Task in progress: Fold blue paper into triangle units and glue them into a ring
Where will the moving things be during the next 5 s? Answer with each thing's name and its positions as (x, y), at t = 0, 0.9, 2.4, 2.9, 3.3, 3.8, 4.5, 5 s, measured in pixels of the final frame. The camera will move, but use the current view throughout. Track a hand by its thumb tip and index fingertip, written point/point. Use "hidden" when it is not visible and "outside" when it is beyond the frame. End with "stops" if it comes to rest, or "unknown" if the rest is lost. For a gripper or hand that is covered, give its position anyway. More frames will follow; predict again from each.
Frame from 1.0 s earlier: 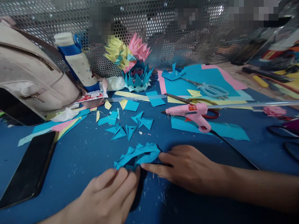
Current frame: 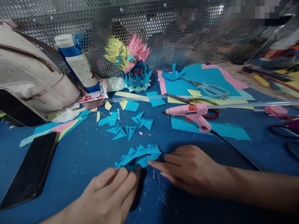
blue paper ring of triangle units: (138, 157) (139, 158) (145, 155) outside outside (137, 170) (110, 142) (116, 143)
folded blue paper triangle unit: (147, 123) (147, 123) (147, 123) (147, 123) (142, 125) (143, 136) (146, 162) (140, 151)
left hand: (133, 190)/(140, 177) (132, 190)/(141, 174) (135, 172)/(134, 176) outside outside (116, 187)/(119, 195) (109, 153)/(107, 153) (116, 153)/(110, 153)
right hand: (164, 172)/(149, 162) (166, 171)/(153, 163) (166, 145)/(159, 143) (162, 123)/(151, 122) (146, 130)/(146, 127) (150, 144)/(147, 140) (143, 179)/(152, 165) (135, 157)/(140, 149)

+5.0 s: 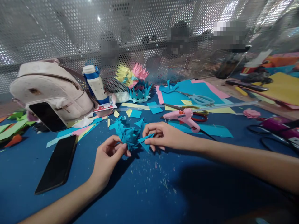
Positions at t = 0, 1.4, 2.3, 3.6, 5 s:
blue paper ring of triangle units: (128, 137) (138, 141) (135, 139) (126, 135) (128, 136)
folded blue paper triangle unit: (145, 142) (144, 139) (140, 137) (143, 141) (144, 139)
left hand: (128, 143)/(123, 145) (138, 149)/(134, 153) (135, 149)/(131, 150) (129, 144)/(124, 147) (129, 144)/(125, 147)
right hand: (142, 143)/(145, 140) (143, 139)/(145, 140) (142, 137)/(144, 140) (144, 141)/(144, 138) (145, 144)/(148, 141)

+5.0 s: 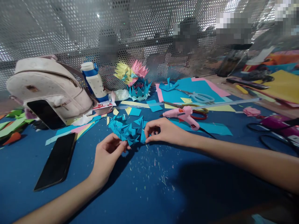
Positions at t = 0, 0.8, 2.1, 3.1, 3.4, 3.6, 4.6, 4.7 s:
blue paper ring of triangle units: (127, 134) (129, 134) (136, 138) (135, 136) (135, 132) (136, 131) (127, 128) (125, 126)
folded blue paper triangle unit: (143, 137) (142, 136) (139, 132) (143, 136) (144, 133) (145, 131) (145, 143) (145, 143)
left hand: (128, 141)/(124, 145) (130, 142)/(125, 144) (139, 144)/(132, 145) (140, 146)/(132, 147) (141, 147)/(135, 146) (133, 138)/(131, 140) (126, 134)/(124, 133) (124, 132)/(121, 131)
right hand: (145, 142)/(148, 139) (145, 134)/(143, 134) (140, 141)/(141, 133) (137, 146)/(140, 141) (138, 141)/(140, 138) (140, 139)/(141, 136) (146, 137)/(139, 134) (146, 134)/(140, 130)

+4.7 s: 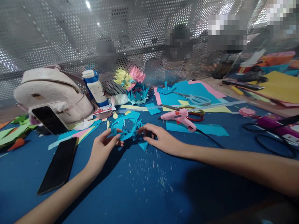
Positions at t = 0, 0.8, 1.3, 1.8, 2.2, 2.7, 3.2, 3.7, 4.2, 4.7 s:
blue paper ring of triangle units: (124, 129) (139, 138) (143, 144) (146, 147) (129, 128) stops
pink hot glue gun: (179, 116) (179, 116) (178, 116) (177, 117) (174, 115) (160, 130) stops
left hand: (122, 135)/(120, 134) (128, 154)/(129, 149) (131, 161)/(136, 161) (133, 161)/(140, 163) (124, 144)/(125, 146) stops
right hand: (144, 137)/(138, 132) (150, 127)/(144, 122) (187, 132)/(198, 144) (175, 124)/(175, 122) (166, 125)/(174, 129) (154, 139)/(162, 144) (155, 140)/(164, 147) (156, 140)/(165, 148) (155, 140)/(166, 148) (156, 140)/(167, 150)

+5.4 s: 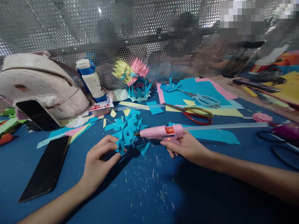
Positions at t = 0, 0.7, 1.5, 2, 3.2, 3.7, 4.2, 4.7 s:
blue paper ring of triangle units: (128, 133) (129, 134) (129, 133) (129, 133) (129, 134) (129, 134) (126, 132) (132, 141)
pink hot glue gun: (164, 133) (165, 133) (163, 136) (164, 136) (166, 134) (165, 134) (163, 133) (182, 118)
left hand: (120, 150)/(123, 152) (121, 151)/(124, 155) (122, 151)/(124, 154) (121, 150)/(124, 154) (122, 151)/(124, 156) (121, 152)/(123, 156) (119, 149)/(122, 150) (122, 157)/(124, 162)
right hand: (159, 143)/(170, 154) (158, 143)/(169, 155) (157, 147)/(171, 158) (158, 147)/(169, 156) (160, 144)/(172, 154) (161, 143)/(172, 153) (161, 140)/(164, 144) (182, 122)/(181, 122)

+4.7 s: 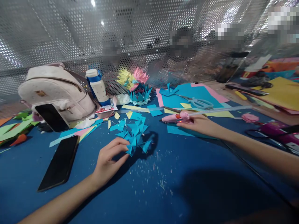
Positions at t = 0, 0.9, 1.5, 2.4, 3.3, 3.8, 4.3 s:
blue paper ring of triangle units: (136, 136) (150, 154) (150, 162) (142, 152) (144, 153) (149, 153) (146, 149)
folded blue paper triangle unit: (147, 146) (147, 146) (147, 146) hidden (160, 139) (148, 134) (142, 136)
left hand: (128, 150)/(129, 154) (134, 173)/(145, 167) (132, 180)/(142, 175) (138, 173)/(145, 166) (132, 147)/(135, 150) (142, 161)/(141, 159) (137, 154)/(138, 154)
right hand: (178, 121)/(177, 122) (167, 146)/(163, 145) unknown

